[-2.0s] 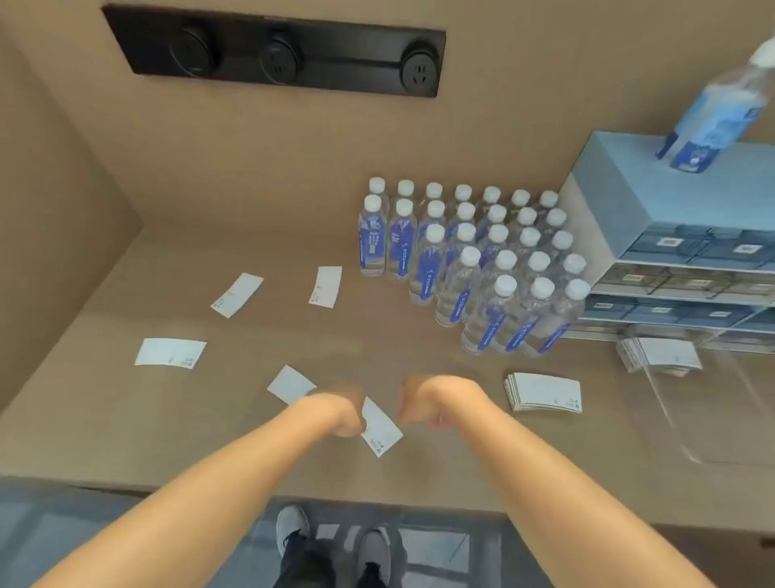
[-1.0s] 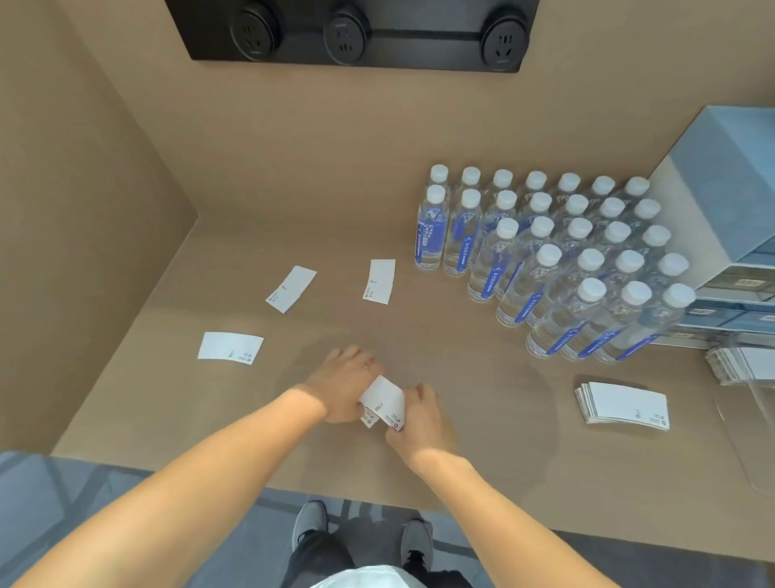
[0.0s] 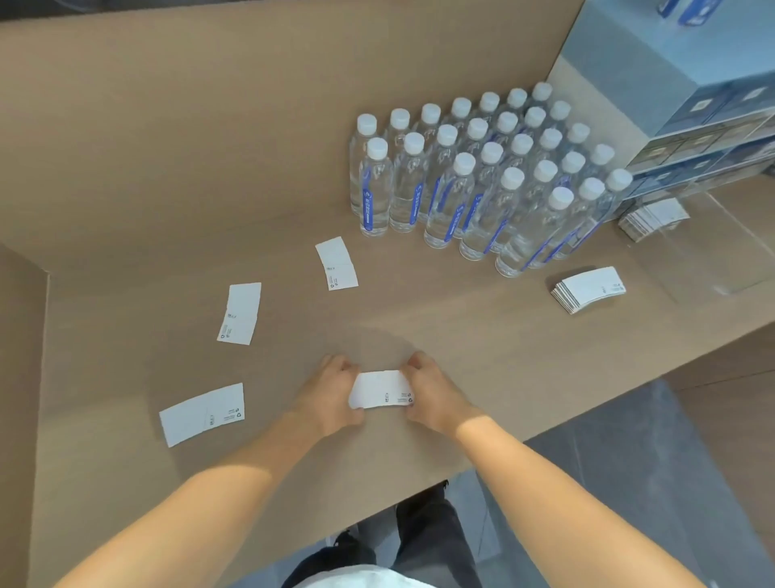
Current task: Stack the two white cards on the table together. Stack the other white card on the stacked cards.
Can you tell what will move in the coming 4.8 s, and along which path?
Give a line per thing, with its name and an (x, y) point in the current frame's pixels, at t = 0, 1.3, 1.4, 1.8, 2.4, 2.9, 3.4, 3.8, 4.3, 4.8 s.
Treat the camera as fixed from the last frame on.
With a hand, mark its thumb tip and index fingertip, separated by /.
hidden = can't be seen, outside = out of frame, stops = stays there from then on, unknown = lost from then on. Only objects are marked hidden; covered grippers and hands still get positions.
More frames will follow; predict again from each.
white card: (337, 263) (337, 263) (339, 262) (340, 268) (331, 275) (329, 282) (341, 292) (368, 346) (385, 389) (388, 391)
left hand: (359, 408)/(353, 385) (306, 275)/(328, 260) (313, 265)/(332, 251) (327, 252)/(343, 233) (312, 263)/(315, 251) (317, 295)/(309, 281) (334, 307)/(312, 294) (356, 370)/(337, 346) (372, 415)/(352, 388) (372, 424)/(354, 392)
right hand: (412, 400)/(399, 374) (358, 288)/(360, 282) (349, 284)/(358, 275) (332, 267)/(351, 258) (344, 280)/(351, 264) (352, 266)/(341, 254) (364, 297)/(359, 276) (395, 358)/(393, 333) (412, 399)/(410, 369) (415, 395)/(410, 370)

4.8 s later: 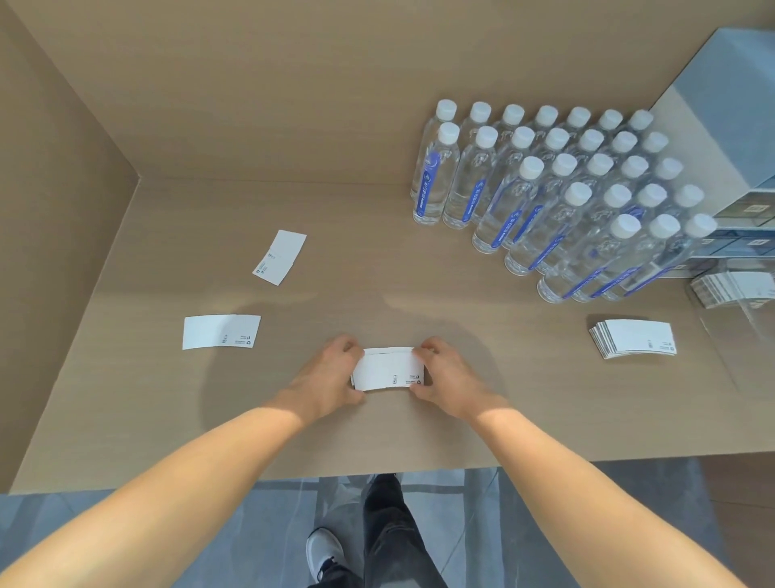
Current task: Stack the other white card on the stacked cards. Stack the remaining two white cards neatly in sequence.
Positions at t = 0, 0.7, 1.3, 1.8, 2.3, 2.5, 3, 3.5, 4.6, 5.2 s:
white card: (387, 367) (385, 365) (383, 360) (381, 359) (364, 359) (364, 359) (364, 359) (364, 359) hidden hidden
white card: (220, 331) (220, 331) (220, 331) (220, 331) (214, 328) (208, 328) (214, 327) (304, 338) (384, 359) (386, 362)
left hand: (363, 393)/(356, 358) (355, 381)/(360, 353) (354, 380)/(358, 361) (347, 378)/(333, 335) (186, 355)/(189, 324) (174, 352)/(183, 327) (185, 346)/(190, 325) (275, 358)/(277, 334) (352, 378)/(355, 367) (356, 375)/(361, 358)
right hand: (413, 381)/(416, 357) (414, 387)/(413, 364) (427, 361)/(416, 354) (398, 362)/(402, 328) (248, 346)/(252, 329) (231, 337)/(236, 321) (244, 335)/(245, 319) (336, 348)/(335, 322) (429, 363)/(413, 352) (430, 364)/(415, 350)

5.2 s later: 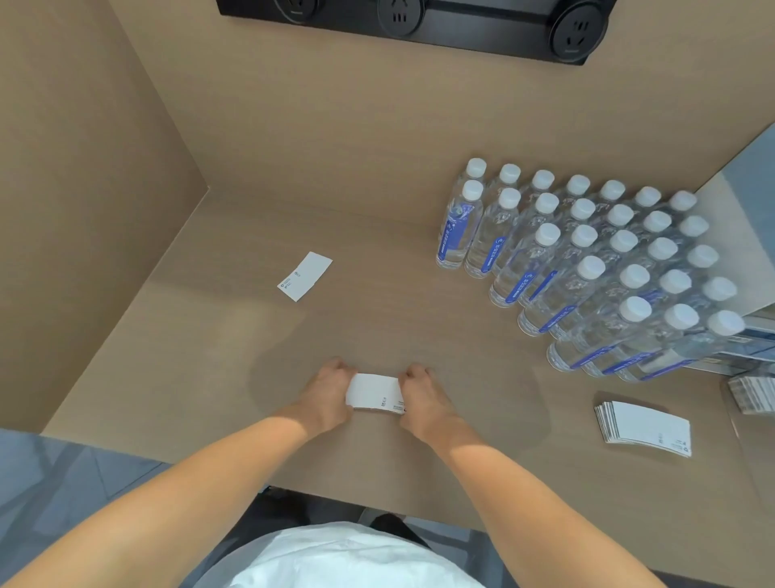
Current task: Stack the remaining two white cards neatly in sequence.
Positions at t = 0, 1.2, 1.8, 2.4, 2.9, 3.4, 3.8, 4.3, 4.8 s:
white card: (305, 275) (306, 275) (305, 284) (319, 259) (359, 308) (382, 358) (386, 392) (381, 396) (370, 392)
left hand: (343, 400)/(353, 384) (301, 301)/(284, 286) (303, 298)/(289, 289) (329, 274)/(305, 275) (343, 321)/(337, 318) (368, 380)/(367, 347) (365, 408)/(363, 386) (362, 412)/(361, 388) (358, 398)/(357, 396)
right hand: (416, 405)/(406, 388) (344, 282)/(327, 268) (326, 267)/(313, 261) (325, 261)/(321, 259) (364, 289)/(373, 284) (404, 380)/(410, 367) (408, 408)/(411, 383) (408, 413)/(407, 390) (399, 414)/(394, 395)

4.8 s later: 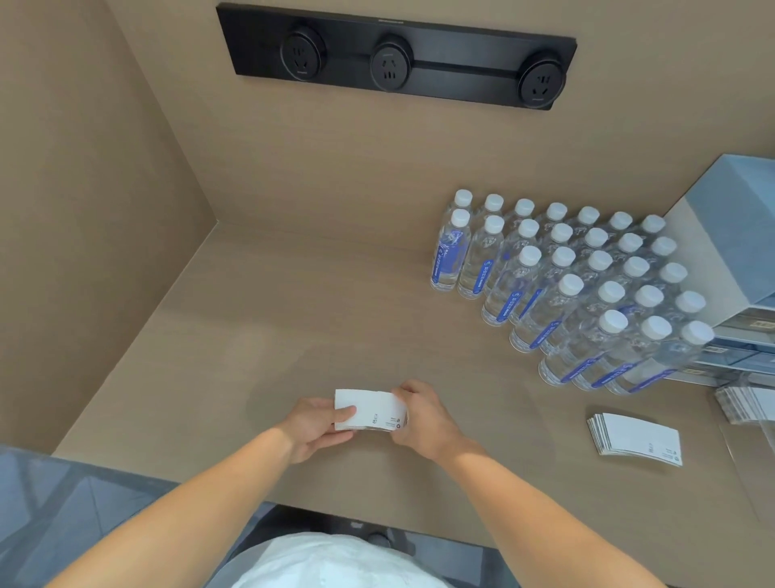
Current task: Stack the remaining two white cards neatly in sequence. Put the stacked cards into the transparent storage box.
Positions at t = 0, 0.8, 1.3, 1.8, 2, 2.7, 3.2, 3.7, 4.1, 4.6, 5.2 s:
white card: (369, 409) (364, 415) (473, 469) (662, 503) (655, 469) (649, 433) (641, 434) (649, 430) (665, 436) (660, 436) (639, 434)
thick stack of white cards: (636, 438) (636, 438) (636, 438) (636, 438) (636, 438) (636, 438) (644, 439) (652, 436) (667, 441) (661, 441) (643, 439)
left hand: (358, 413)/(358, 411) (347, 415)/(353, 412) (456, 464)/(459, 461) (652, 501)/(644, 495) (645, 464)/(634, 466) (635, 435)/(612, 436) (625, 443)/(618, 424) (678, 439)/(604, 408) (641, 372)/(631, 420) (658, 387)/(609, 402) (621, 463)/(605, 424)
right hand: (397, 428)/(393, 410) (400, 427)/(394, 418) (495, 496)/(504, 486) (696, 532)/(697, 522) (688, 492)/(688, 483) (675, 451)/(697, 452) (676, 452)/(654, 428) (674, 454)/(664, 409) (687, 401)/(679, 424) (696, 398)/(679, 421) (673, 464)/(652, 427)

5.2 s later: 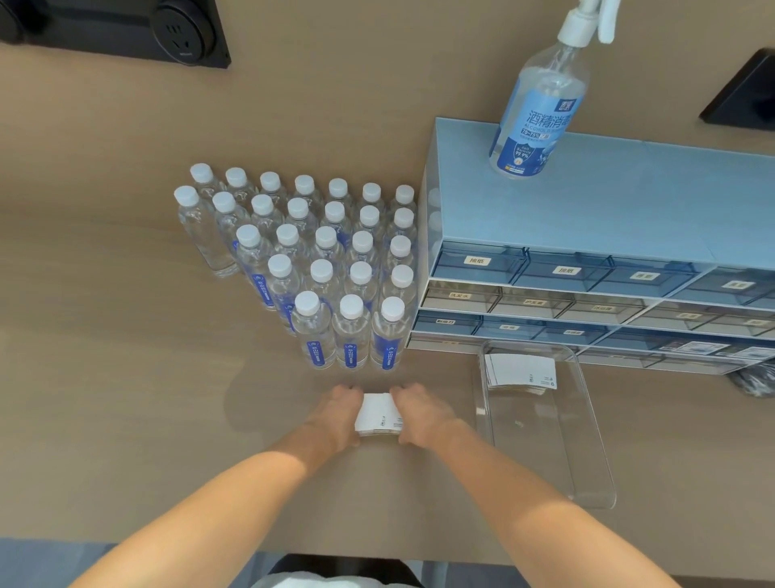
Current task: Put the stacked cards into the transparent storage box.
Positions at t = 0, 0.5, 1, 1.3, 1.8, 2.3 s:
white card: (378, 412) (379, 417) (399, 414) (511, 413) (555, 419) (523, 419)
thick stack of white cards: (378, 417) (379, 421) (399, 419) (513, 419) (557, 425) (526, 422)
left hand: (357, 443)/(354, 404) (346, 425)/(353, 407) (368, 437)/(371, 401) (474, 433)/(472, 401) (518, 437)/(515, 406) (485, 424)/(494, 414)
right hand: (406, 438)/(399, 403) (410, 428)/(402, 408) (430, 436)/(424, 407) (541, 439)/(532, 410) (589, 443)/(580, 421) (554, 429)/(536, 404)

